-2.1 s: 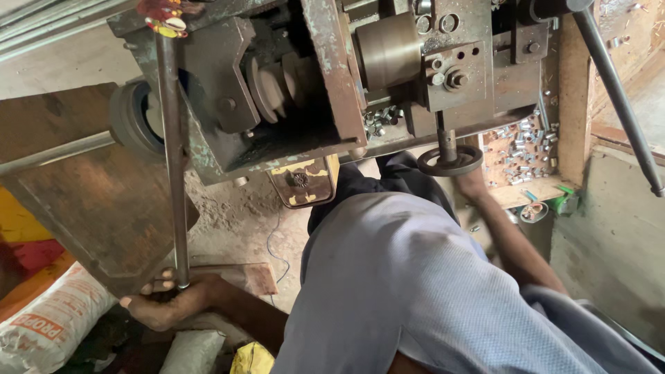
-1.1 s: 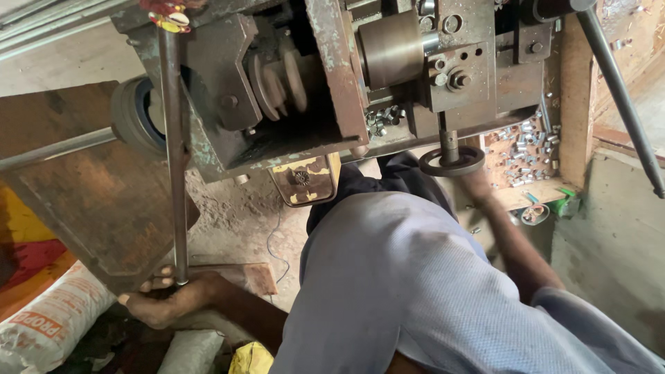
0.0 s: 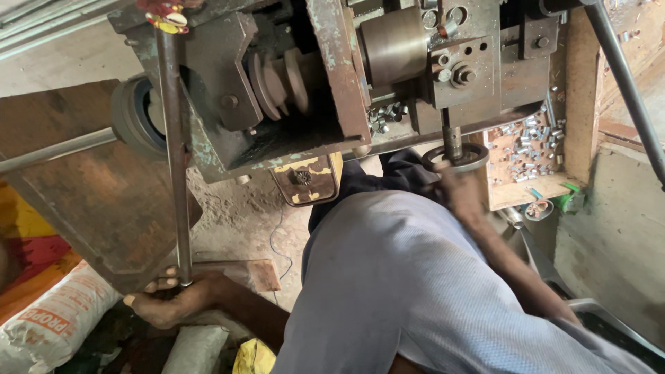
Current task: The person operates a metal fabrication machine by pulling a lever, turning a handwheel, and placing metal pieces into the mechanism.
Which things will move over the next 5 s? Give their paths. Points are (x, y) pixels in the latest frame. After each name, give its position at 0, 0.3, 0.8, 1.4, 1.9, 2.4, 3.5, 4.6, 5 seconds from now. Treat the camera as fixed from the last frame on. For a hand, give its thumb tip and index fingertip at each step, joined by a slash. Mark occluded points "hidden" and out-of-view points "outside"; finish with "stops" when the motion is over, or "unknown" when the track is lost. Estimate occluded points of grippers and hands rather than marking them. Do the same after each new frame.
left hand: (166, 272)/(127, 300) (164, 271)/(131, 298) (166, 275)/(136, 303) (155, 273)/(152, 285) (155, 272)/(144, 282) (158, 268)/(133, 282) (148, 271)/(136, 291) (160, 268)/(138, 285) (163, 271)/(129, 298)
right hand: (451, 165)/(437, 182) (478, 167)/(468, 160) (436, 158)/(430, 162) (441, 174)/(437, 174) (507, 143)/(484, 172) (423, 171)/(419, 163) (451, 160)/(445, 151) (486, 151)/(459, 170) (472, 165)/(463, 164)

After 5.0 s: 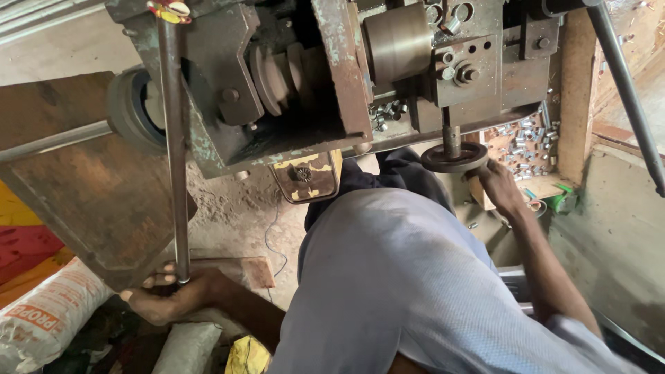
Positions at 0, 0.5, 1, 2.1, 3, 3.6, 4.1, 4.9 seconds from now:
left hand: (163, 269)/(129, 296) (168, 271)/(129, 299) (163, 265)/(157, 285) (163, 267)/(121, 294) (151, 270)/(118, 294) (162, 270)/(124, 298) (163, 269)/(124, 297) (171, 266)/(137, 293)
right hand: (473, 166)/(463, 166) (437, 168)/(430, 158) (429, 179)/(428, 177) (441, 168)/(435, 175) (450, 184)/(440, 179) (503, 148)/(470, 153) (508, 143)/(471, 155) (424, 173)/(428, 178)

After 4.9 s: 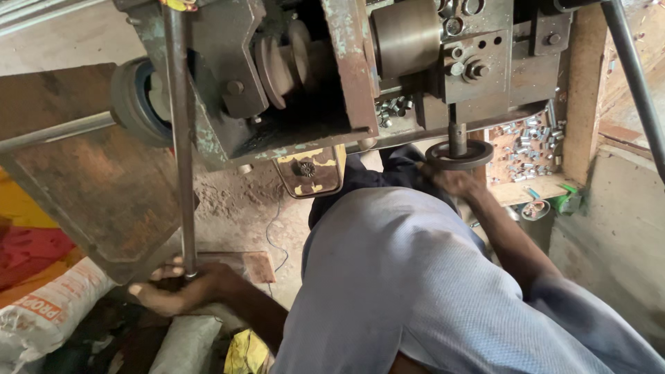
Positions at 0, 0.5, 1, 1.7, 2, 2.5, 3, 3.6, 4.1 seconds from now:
left hand: (172, 263)/(139, 290) (167, 263)/(127, 291) (164, 265)/(127, 296) (154, 261)/(155, 275) (160, 259)/(147, 271) (178, 265)/(148, 293) (153, 265)/(156, 276) (139, 278)/(167, 276) (166, 261)/(138, 278)
right hand: (428, 168)/(431, 174) (473, 189)/(448, 187) (506, 144)/(476, 151) (521, 140)/(478, 159) (452, 156)/(447, 164) (454, 154)/(444, 149) (463, 155)/(465, 148) (524, 140)/(484, 157) (496, 151)/(473, 163)

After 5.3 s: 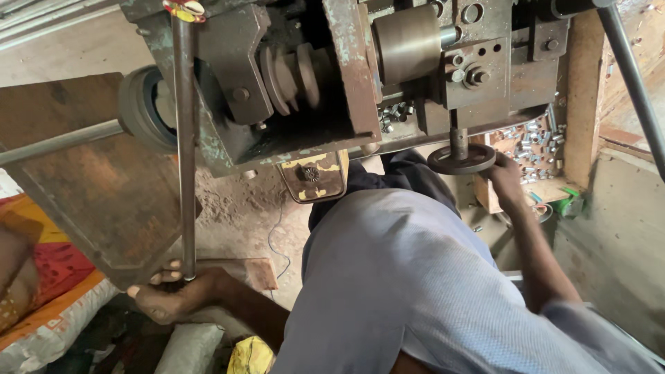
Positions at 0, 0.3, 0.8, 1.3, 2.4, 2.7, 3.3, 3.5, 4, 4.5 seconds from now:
left hand: (156, 268)/(160, 277) (146, 276)/(172, 283) (158, 266)/(171, 281) (172, 264)/(163, 278) (156, 265)/(163, 277) (152, 267)/(157, 272) (161, 261)/(162, 275) (167, 268)/(137, 286) (175, 262)/(142, 290) (168, 264)/(132, 288)
right hand: (473, 167)/(466, 164) (482, 161)/(460, 178) (518, 146)/(478, 158) (445, 164)/(432, 173) (464, 165)/(457, 159) (490, 154)/(463, 164) (518, 143)/(478, 157) (491, 158)/(467, 174) (446, 181)/(442, 191) (452, 186)/(446, 183)

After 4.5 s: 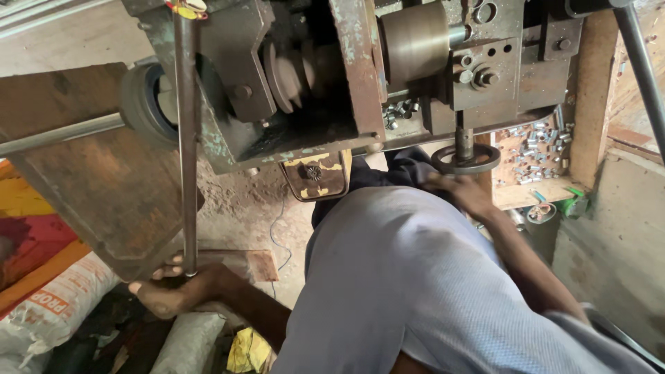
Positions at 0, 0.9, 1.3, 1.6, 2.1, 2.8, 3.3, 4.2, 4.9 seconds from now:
left hand: (167, 262)/(130, 287) (166, 261)/(130, 289) (169, 263)/(134, 289) (169, 259)/(134, 284) (174, 260)/(141, 290) (169, 262)/(131, 289) (170, 258)/(171, 275) (181, 261)/(151, 291) (160, 269)/(174, 277)
right hand: (454, 182)/(447, 178) (521, 143)/(482, 155) (501, 154)/(468, 159) (476, 162)/(466, 164) (440, 160)/(435, 157) (492, 152)/(465, 159) (526, 142)/(486, 152) (446, 163)/(441, 155) (445, 168)/(445, 169)

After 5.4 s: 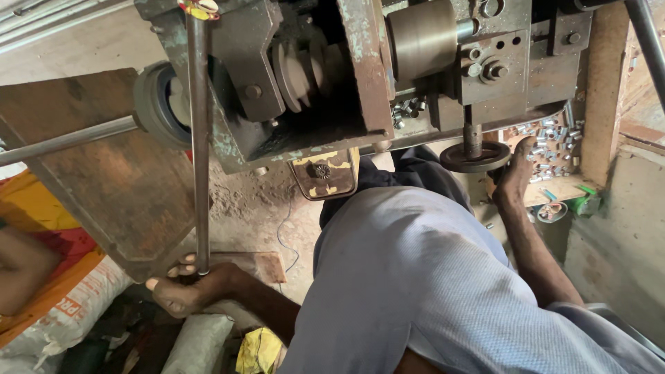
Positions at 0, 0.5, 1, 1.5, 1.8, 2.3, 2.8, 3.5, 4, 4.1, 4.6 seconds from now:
left hand: (171, 263)/(183, 278) (178, 261)/(162, 276) (182, 261)/(150, 283) (170, 264)/(156, 271) (174, 263)/(178, 275) (172, 263)/(163, 272) (163, 270)/(179, 276) (163, 291)/(174, 271) (173, 264)/(144, 285) (170, 265)/(166, 277) (170, 262)/(161, 273)
right hand: (531, 142)/(494, 155) (483, 158)/(466, 169) (454, 183)/(446, 191) (451, 174)/(444, 175) (458, 155)/(449, 154) (531, 139)/(490, 149) (502, 151)/(474, 161) (456, 165)/(450, 162) (494, 162)/(486, 148) (456, 157)/(453, 155) (534, 140)/(491, 151)

